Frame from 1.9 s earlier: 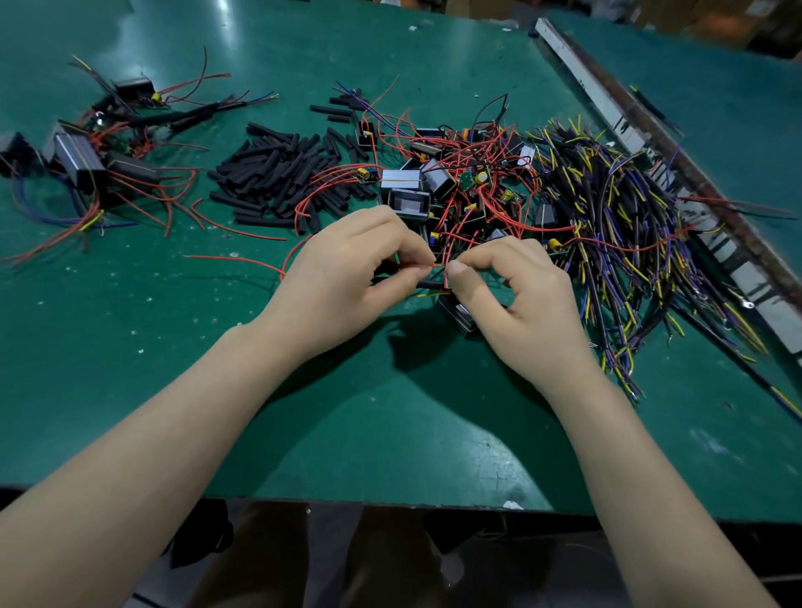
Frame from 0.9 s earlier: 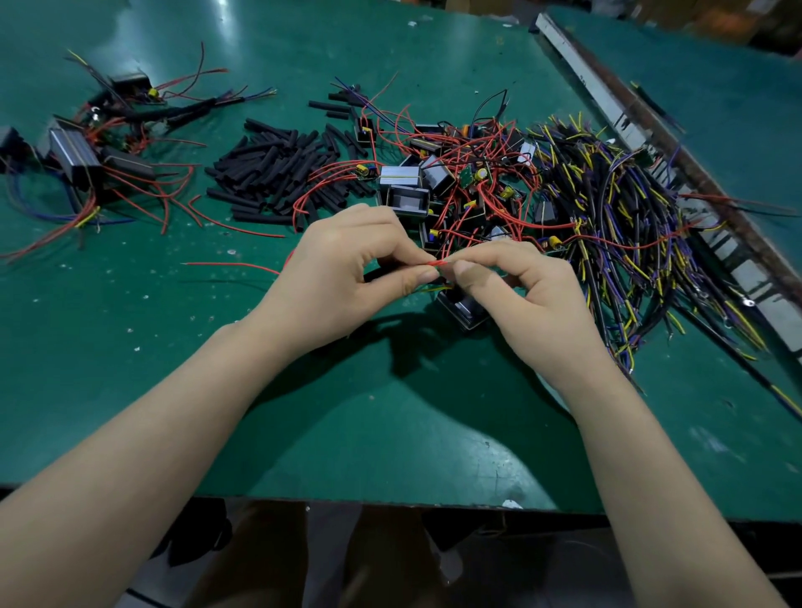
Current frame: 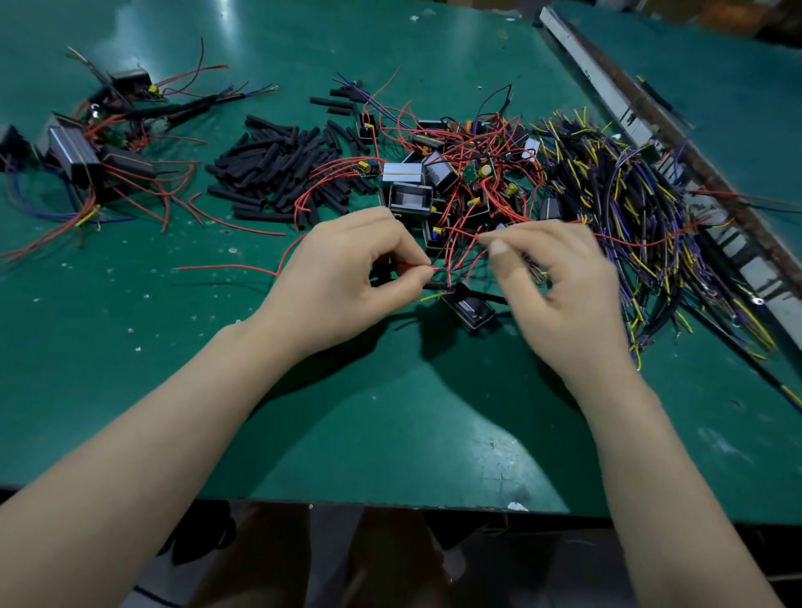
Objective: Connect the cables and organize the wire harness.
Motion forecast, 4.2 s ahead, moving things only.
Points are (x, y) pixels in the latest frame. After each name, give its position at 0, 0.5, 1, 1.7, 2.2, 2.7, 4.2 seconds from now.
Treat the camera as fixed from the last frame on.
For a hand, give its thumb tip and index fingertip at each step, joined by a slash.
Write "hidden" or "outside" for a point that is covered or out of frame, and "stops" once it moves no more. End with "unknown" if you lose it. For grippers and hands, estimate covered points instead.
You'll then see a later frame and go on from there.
left hand: (423, 264)/(414, 266) (428, 262)/(419, 259) (431, 272)/(425, 267) (431, 275)/(432, 266) (432, 275)/(436, 265) (440, 272)/(444, 261) (428, 277)/(431, 270)
right hand: (496, 246)/(480, 248) (448, 300)/(452, 285) (454, 281)/(458, 280) (452, 284)/(456, 283) (453, 280)/(453, 278) (459, 273)/(461, 272) (453, 279)/(456, 280)

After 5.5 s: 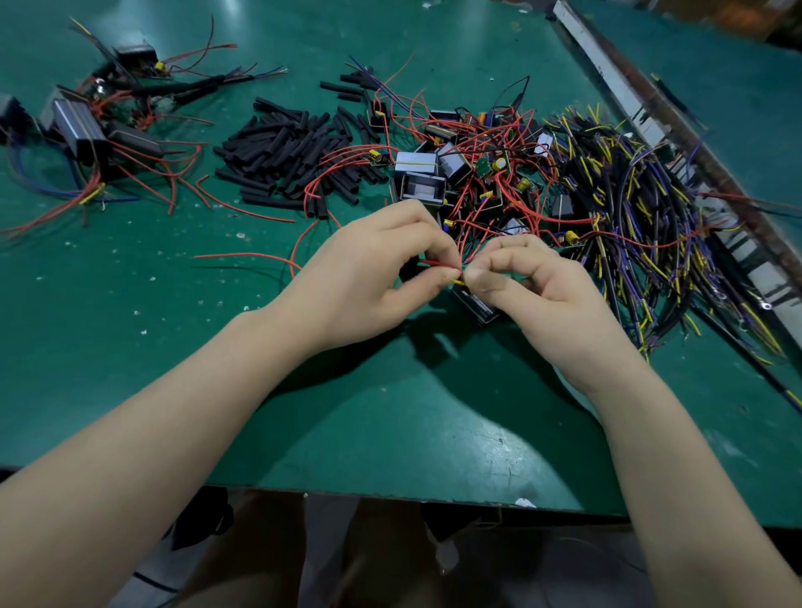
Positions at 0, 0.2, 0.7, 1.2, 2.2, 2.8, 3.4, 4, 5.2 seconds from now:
left hand: (448, 264)/(447, 260) (446, 261)/(445, 259) (444, 266)/(444, 261) (444, 264)/(445, 261) (455, 285)/(453, 278) (450, 275)/(449, 275) (450, 274)/(448, 276) (448, 260)/(453, 260) (449, 271)/(454, 267)
right hand: (460, 277)/(462, 283) (481, 252)/(476, 243) (476, 268)/(471, 262) (469, 259)/(466, 255) (450, 289)/(460, 308) (479, 282)/(477, 281) (471, 271)/(469, 273) (463, 263)/(465, 256) (459, 271)/(455, 277)

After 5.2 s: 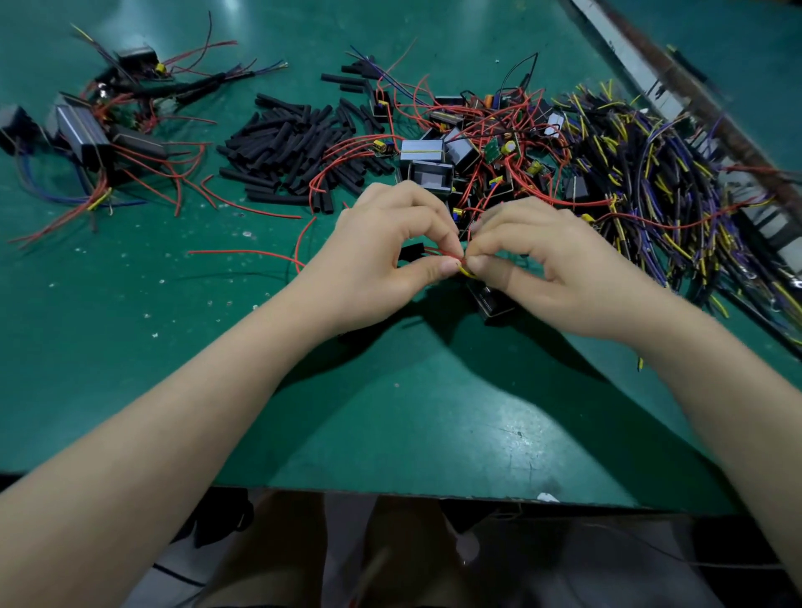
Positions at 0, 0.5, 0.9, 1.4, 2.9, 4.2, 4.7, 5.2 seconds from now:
black-sleeved wire harness with modules and red leads: (459, 259) (455, 258) (443, 252) (449, 254) (461, 249) (469, 261) (451, 255) (450, 264)
left hand: (461, 263)/(466, 258) (436, 246)/(421, 232) (404, 229)/(403, 237) (427, 252)/(414, 260) (459, 263)/(445, 246) (474, 266)/(471, 250) (408, 195)/(398, 205) (436, 256)/(444, 257)
right hand: (471, 262)/(468, 268) (497, 243)/(488, 243) (479, 265)/(474, 259) (482, 255)/(471, 248) (492, 247)/(484, 246) (480, 276)/(486, 246) (483, 274)/(485, 245) (489, 271)/(487, 259)

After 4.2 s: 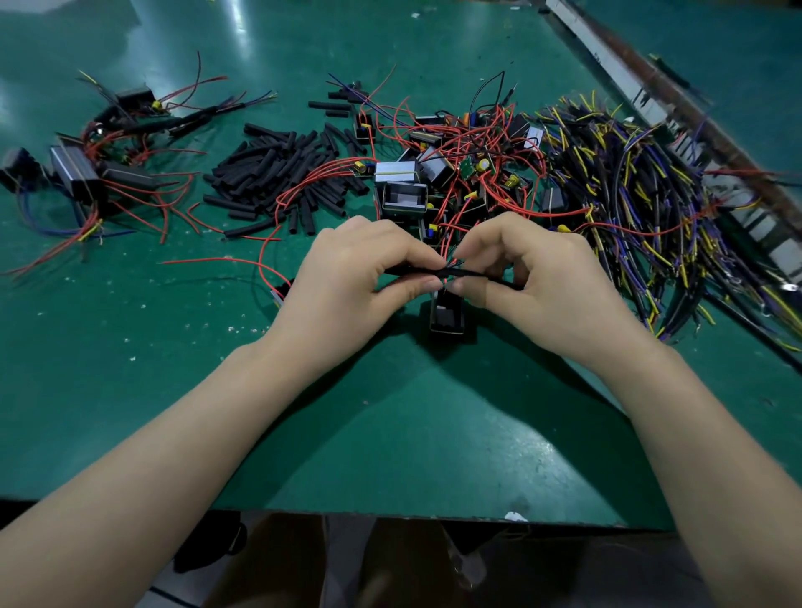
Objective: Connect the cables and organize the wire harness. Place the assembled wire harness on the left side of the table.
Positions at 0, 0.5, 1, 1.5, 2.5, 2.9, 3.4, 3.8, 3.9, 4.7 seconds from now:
black-sleeved wire harness with modules and red leads: (439, 272) (423, 267) (419, 276) (431, 276) (419, 240) (389, 211) outside (80, 41) (96, 50) (134, 116)
left hand: (442, 277)/(440, 261) (370, 210)/(366, 221) (399, 269)/(411, 269) (426, 267)/(430, 267) (398, 239)/(403, 223) (385, 212)/(397, 246) outside outside/(105, 21) (107, 6)/(119, 26) (153, 94)/(140, 106)
right hand: (452, 286)/(455, 257) (456, 284)/(456, 255) (461, 281)/(458, 270) (463, 278)/(466, 263) (467, 229)/(464, 211) (424, 201)/(416, 172) (320, 188)/(384, 113) (308, 207)/(343, 147) (305, 219)/(332, 162) (316, 228)/(334, 160)

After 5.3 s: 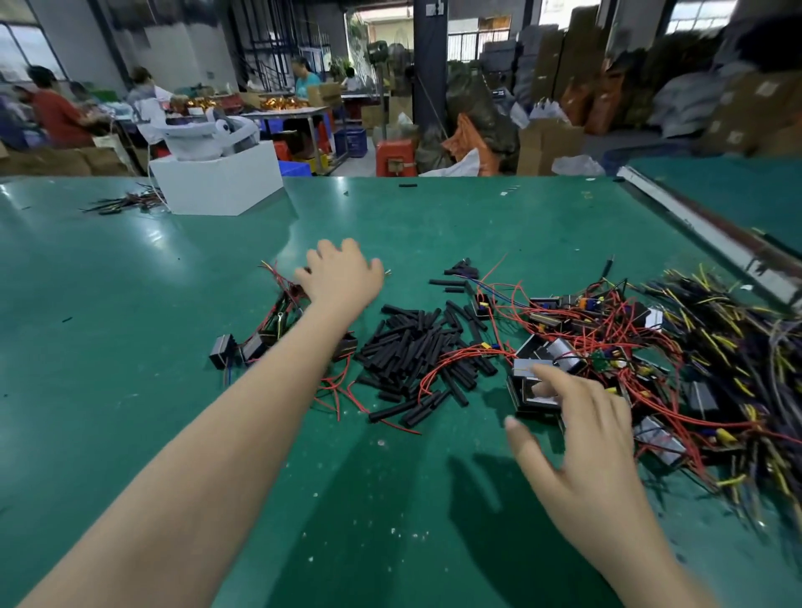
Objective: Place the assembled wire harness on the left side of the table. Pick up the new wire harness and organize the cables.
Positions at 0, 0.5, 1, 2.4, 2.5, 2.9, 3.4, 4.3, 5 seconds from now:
open black rectangular housing: (617, 542) (617, 542) (617, 542) (617, 542) (617, 542) (617, 542) (617, 542) (617, 542) (634, 525)
silver module with red and black leads: (531, 369) (531, 369) (531, 369) (532, 378) (532, 379) (529, 353) (498, 338) (484, 361) (528, 386)
dark metal module with red leads: hidden hidden hidden (571, 421) (571, 421) (565, 420) (760, 343) (534, 396) hidden
left hand: (373, 259)/(351, 249) (581, 363)/(598, 343) (588, 408)/(596, 385) (540, 388)/(546, 378) (537, 384)/(534, 359) (536, 368)/(522, 327) (507, 341)/(465, 304) (490, 371)/(467, 348) (648, 578)/(625, 517)
right hand: (509, 420)/(521, 370) (585, 406)/(598, 367) (626, 399)/(635, 362) (649, 389)/(650, 353) (641, 386)/(642, 358) (548, 447)/(562, 430) (724, 356)/(740, 364) (516, 430)/(524, 371) (618, 396)/(605, 398)

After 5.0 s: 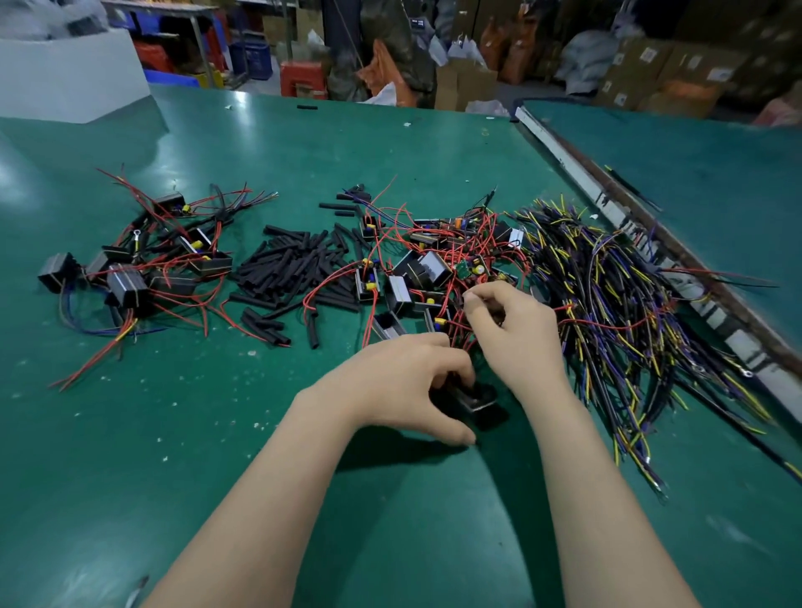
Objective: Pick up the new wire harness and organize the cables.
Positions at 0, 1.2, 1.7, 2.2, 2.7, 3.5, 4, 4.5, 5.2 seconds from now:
open black rectangular housing: (471, 394) (389, 331) hidden hidden hidden hidden hidden hidden hidden
silver module with red and black leads: (397, 292) (397, 292) (409, 289) (376, 289) (376, 289) (375, 289) hidden hidden hidden
gray metal module with red leads: (366, 283) hidden hidden hidden hidden (362, 222) (363, 263) stops
small circuit board with red and black wires: hidden hidden hidden hidden hidden (532, 296) (497, 230) (384, 312) (411, 340)
left hand: (475, 430)/(466, 389) (389, 279)/(380, 276) (392, 301)/(401, 269) (371, 290)/(379, 276) (420, 272)/(410, 260) (378, 222)/(359, 212) (438, 269)/(454, 268) (411, 259)/(437, 287) (439, 304)/(449, 325)
right hand: (470, 293)/(462, 297) (471, 307)/(462, 295) (464, 309)/(457, 295) (513, 288)/(495, 278) (502, 293)/(490, 290) (521, 284)/(521, 275) (524, 251)/(516, 254) (484, 265)/(466, 275) (473, 281)/(468, 306)

